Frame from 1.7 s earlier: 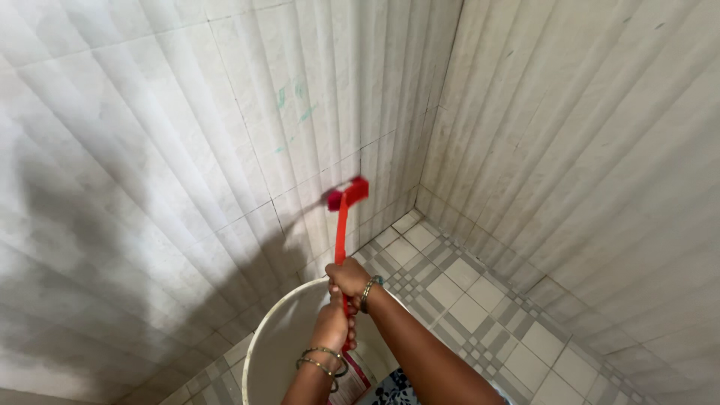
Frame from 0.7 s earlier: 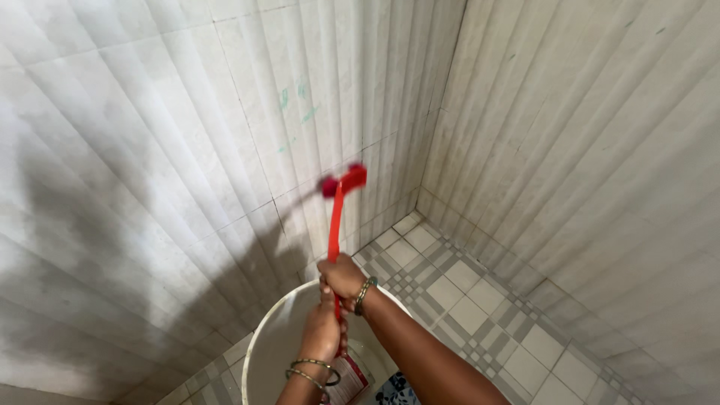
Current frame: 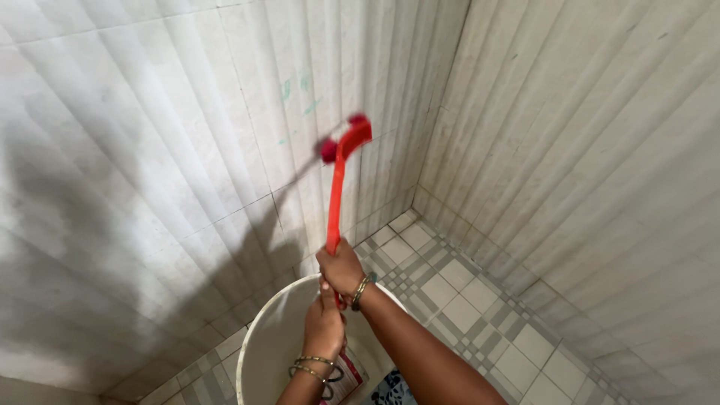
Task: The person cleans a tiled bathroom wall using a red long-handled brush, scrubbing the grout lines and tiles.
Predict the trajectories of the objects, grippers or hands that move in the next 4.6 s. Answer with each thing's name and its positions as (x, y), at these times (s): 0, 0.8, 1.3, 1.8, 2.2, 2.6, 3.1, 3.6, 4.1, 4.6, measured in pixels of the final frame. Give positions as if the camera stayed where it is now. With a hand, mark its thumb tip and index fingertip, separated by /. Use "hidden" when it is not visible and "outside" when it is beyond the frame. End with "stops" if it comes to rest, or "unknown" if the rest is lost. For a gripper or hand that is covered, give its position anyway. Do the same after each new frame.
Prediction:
red long-handled scrub brush: (334, 219) (334, 225) (337, 216) (332, 212) (329, 249) (331, 257) (319, 266) (317, 263) (314, 266) (312, 267)
left hand: (324, 283)/(343, 312) (320, 280)/(340, 308) (325, 280)/(345, 308) (321, 286)/(340, 312) (321, 291)/(341, 320) (323, 297)/(346, 324) (313, 302)/(335, 329) (311, 306)/(334, 331) (308, 311)/(332, 336) (307, 311)/(332, 336)
right hand: (321, 257)/(324, 267) (320, 254)/(321, 264) (325, 253)/(327, 266) (320, 257)/(322, 266) (317, 271)/(320, 283) (319, 275)/(321, 288) (307, 283)/(309, 297) (306, 282)/(308, 292) (303, 288)/(308, 302) (302, 289)/(305, 302)

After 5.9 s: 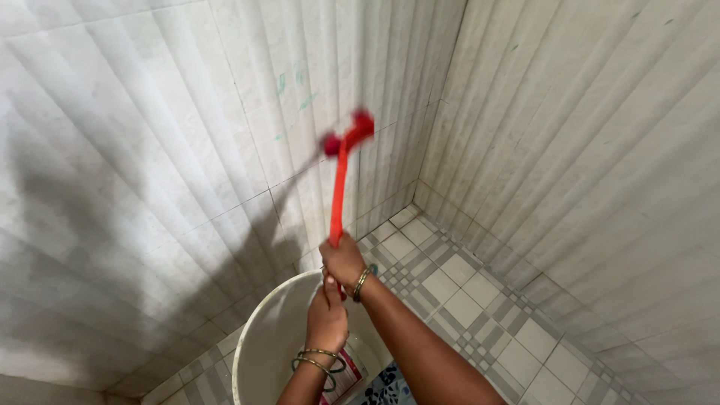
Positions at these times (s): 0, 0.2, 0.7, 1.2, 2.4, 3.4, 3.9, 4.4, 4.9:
red long-handled scrub brush: (336, 213) (331, 243) (335, 242) (330, 248) (333, 197) (331, 200) (328, 204) (329, 212) (338, 224)
left hand: (329, 276)/(340, 285) (327, 282)/(341, 307) (328, 283)/(344, 309) (325, 289)/(340, 314) (327, 278)/(339, 293) (324, 277)/(336, 295) (319, 280)/(333, 296) (321, 283)/(335, 302) (330, 284)/(343, 302)
right hand: (323, 247)/(325, 254) (318, 263)/(320, 273) (322, 262)/(324, 275) (317, 268)/(318, 279) (322, 243)/(325, 247) (320, 245)/(322, 247) (315, 246)/(317, 251) (316, 252)/(318, 260) (324, 258)/(326, 266)

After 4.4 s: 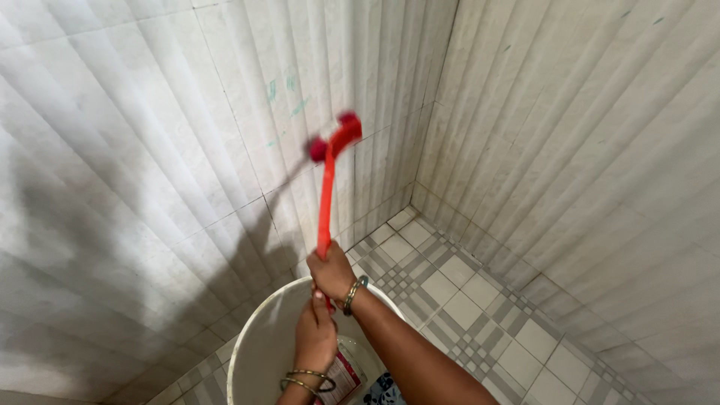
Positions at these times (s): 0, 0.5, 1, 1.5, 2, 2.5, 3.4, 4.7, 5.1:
red long-handled scrub brush: (324, 218) (334, 230) (333, 216) (332, 215) (332, 213) (342, 228) (327, 191) (255, 228) (339, 231)
left hand: (318, 291)/(333, 310) (327, 292)/(341, 310) (325, 284)/(338, 300) (325, 281)/(335, 293) (326, 282)/(339, 298) (345, 286)/(347, 297) (332, 273)/(337, 270) (319, 316)/(315, 299) (342, 289)/(350, 301)
right hand: (312, 259)/(315, 268) (320, 264)/(323, 273) (319, 255)/(321, 263) (319, 253)/(321, 259) (320, 251)/(321, 256) (330, 244)/(329, 253) (334, 237)/(319, 238) (280, 262)/(289, 268) (334, 239)/(333, 266)

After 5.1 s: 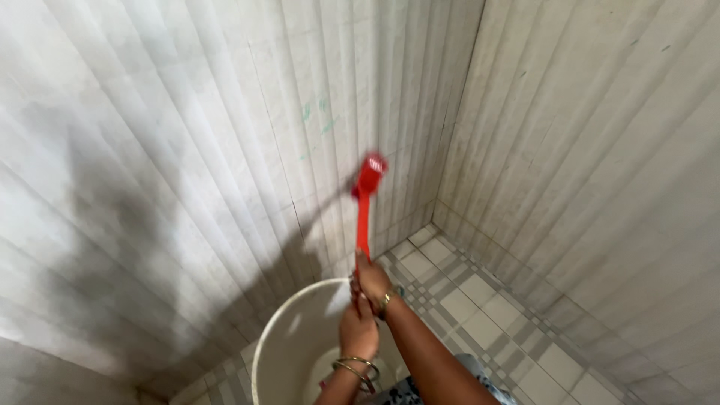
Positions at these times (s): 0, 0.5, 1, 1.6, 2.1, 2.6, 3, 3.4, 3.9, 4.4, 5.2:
red long-handled scrub brush: (362, 239) (361, 246) (362, 230) (357, 236) (311, 213) (277, 203) (339, 231) (338, 230) (327, 207) (322, 190) (356, 244)
left hand: (363, 293)/(370, 306) (356, 292)/(366, 313) (354, 288)/(355, 295) (349, 291)/(347, 304) (328, 305)/(328, 301) (315, 307)/(314, 297) (331, 304)/(332, 315) (330, 307)/(330, 316) (331, 295)/(330, 293) (332, 290)/(332, 283) (348, 293)/(346, 307)
right hand: (357, 245)/(356, 271) (356, 246)/(350, 273) (354, 238)/(348, 265) (351, 242)/(345, 269) (314, 245)/(313, 264) (287, 246)/(291, 261) (331, 247)/(325, 274) (328, 250)/(324, 276) (324, 235)/(321, 256) (321, 224)/(322, 247) (351, 245)/(345, 273)

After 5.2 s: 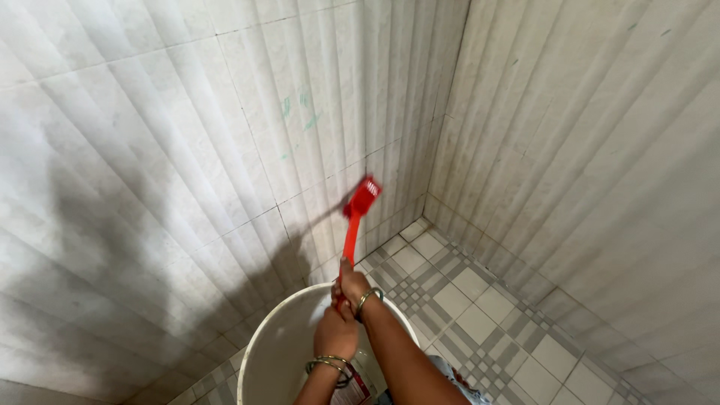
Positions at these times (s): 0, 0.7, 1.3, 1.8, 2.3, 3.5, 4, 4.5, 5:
red long-handled scrub brush: (350, 247) (343, 240) (340, 236) (335, 258) (330, 231) (339, 226) (342, 183) (348, 122) (378, 174)
left hand: (344, 297)/(342, 311) (337, 301)/(334, 315) (331, 303)/(331, 316) (328, 309)/(330, 321) (325, 311)/(324, 320) (328, 303)/(330, 311) (327, 274)/(326, 272) (315, 262)/(329, 278) (327, 261)/(325, 271)
right hand: (346, 248)/(340, 277) (338, 246)/(332, 274) (333, 246)/(327, 274) (331, 258)/(324, 287) (322, 250)/(318, 279) (327, 246)/(322, 273) (336, 229)/(321, 238) (354, 160)/(340, 186) (376, 173)/(366, 189)

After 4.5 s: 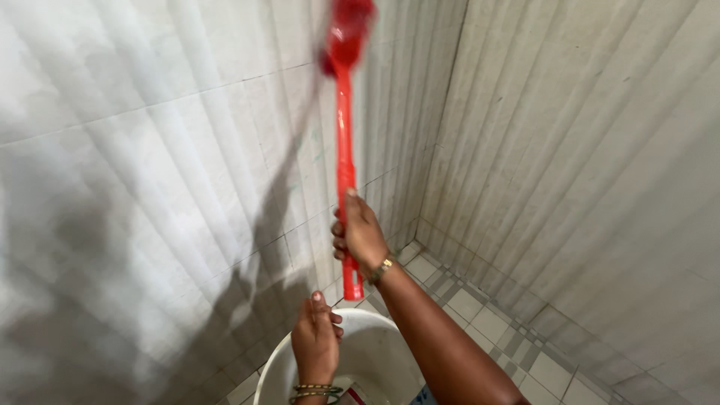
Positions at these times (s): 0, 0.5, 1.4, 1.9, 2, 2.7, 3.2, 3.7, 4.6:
red long-handled scrub brush: (347, 158) (374, 203) (419, 101) (407, 187) (412, 143) (416, 250) (314, 272) (150, 200) (248, 299)
left hand: (318, 296)/(332, 311) (329, 294)/(327, 304) (348, 347)/(324, 318) (357, 360)/(355, 326) (358, 360)/(357, 329) (367, 302)/(366, 312) (332, 314)/(323, 301) (165, 250)/(138, 261) (234, 308)/(208, 311)
right hand: (354, 194)/(340, 219) (372, 202)/(363, 219) (416, 131)/(410, 157) (406, 189)/(401, 207) (408, 157)/(400, 181) (399, 282)/(405, 290) (356, 373)/(347, 347) (359, 355)/(360, 335) (349, 328)/(354, 303)

